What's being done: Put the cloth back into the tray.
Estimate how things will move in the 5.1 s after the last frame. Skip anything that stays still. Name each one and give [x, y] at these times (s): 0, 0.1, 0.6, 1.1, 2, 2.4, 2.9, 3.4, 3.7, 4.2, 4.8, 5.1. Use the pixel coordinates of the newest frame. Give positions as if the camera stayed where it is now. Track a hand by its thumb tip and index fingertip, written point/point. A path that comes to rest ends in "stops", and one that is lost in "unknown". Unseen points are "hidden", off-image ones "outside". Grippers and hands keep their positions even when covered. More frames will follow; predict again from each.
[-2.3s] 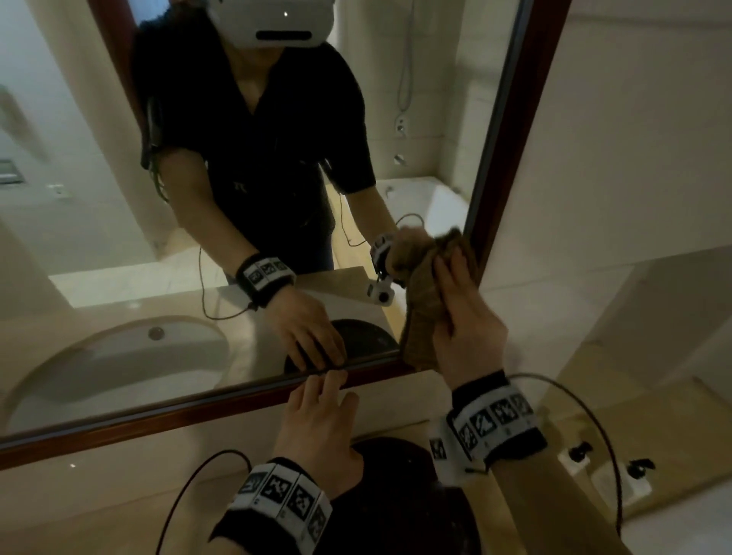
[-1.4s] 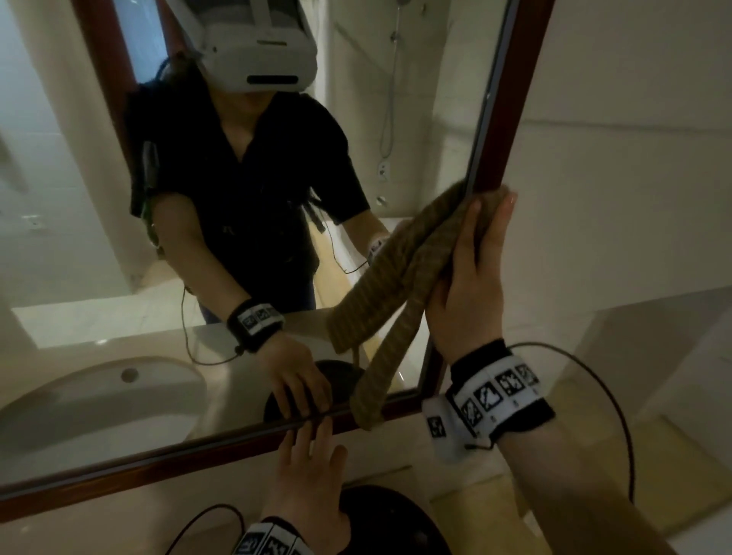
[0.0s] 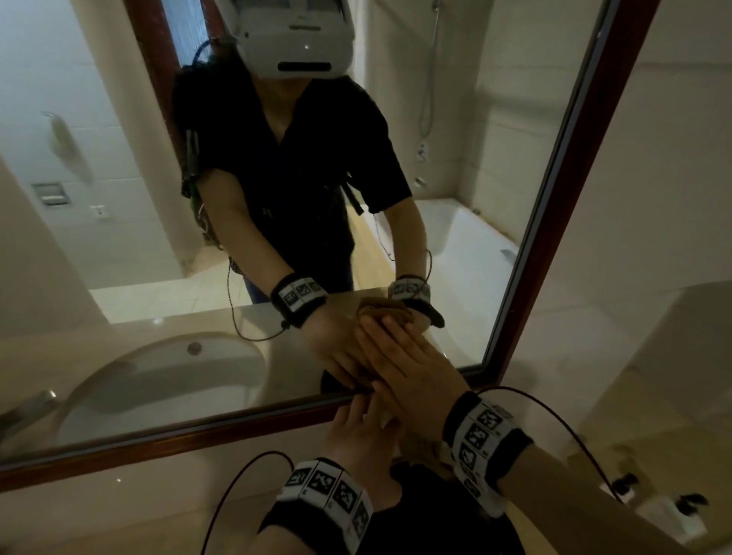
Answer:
brown striped cloth: [395, 378] [398, 365] [384, 259] [381, 443] outside outside outside hidden hidden outside outside outside
left hand: [394, 510]/[392, 446] [393, 478]/[401, 424] [391, 474]/[402, 426] [352, 504]/[355, 442] outside outside outside unknown
right hand: [374, 377]/[362, 329] [388, 357]/[385, 304] [378, 224]/[408, 142] [388, 446]/[350, 399] outside outside outside outside unknown

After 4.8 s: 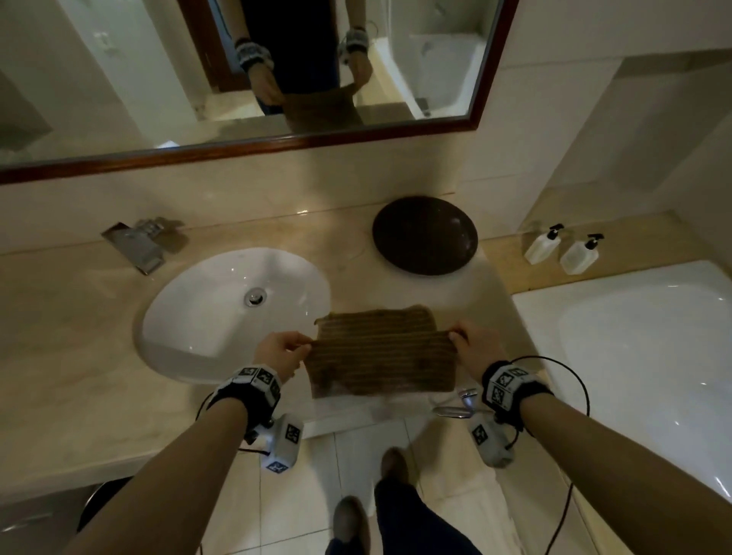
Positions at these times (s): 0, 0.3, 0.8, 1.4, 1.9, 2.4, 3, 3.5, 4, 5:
brown striped cloth: [379, 356] [381, 342] [379, 343] [399, 351] [411, 353] [435, 337] [397, 324] [387, 324] [390, 342] [399, 338]
left hand: [308, 345]/[313, 345] [309, 326]/[312, 327] [308, 318]/[309, 315] [419, 313]/[427, 301] [425, 312]/[429, 306] [448, 296]/[455, 297] [375, 302]/[389, 303] [347, 309]/[360, 312] [389, 317]/[387, 297] [395, 309]/[378, 304]
right hand: [452, 333]/[450, 336] [440, 306]/[437, 309] [428, 303]/[428, 300] [433, 346]/[446, 349] [454, 347]/[457, 344] [481, 338]/[486, 343] [397, 347]/[409, 345] [370, 365]/[378, 358] [417, 355]/[430, 350] [431, 327]/[425, 330]

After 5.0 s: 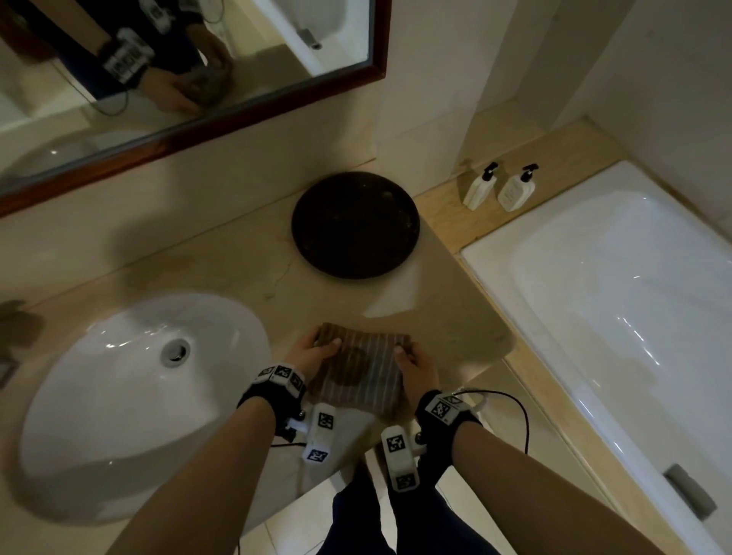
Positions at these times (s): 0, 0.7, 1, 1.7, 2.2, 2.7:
brown striped cloth: [363, 368] [375, 280] [373, 247] [361, 230] stops
left hand: [349, 338]/[327, 329] [334, 242]/[320, 234] [331, 220]/[322, 218] [323, 210]/[320, 212] [323, 208]/[317, 211] [324, 214]/[309, 216]
right hand: [396, 345]/[390, 350] [413, 246]/[404, 254] [406, 210]/[404, 210] [386, 195]/[385, 196] [384, 195]/[386, 197] [385, 200]/[390, 200]

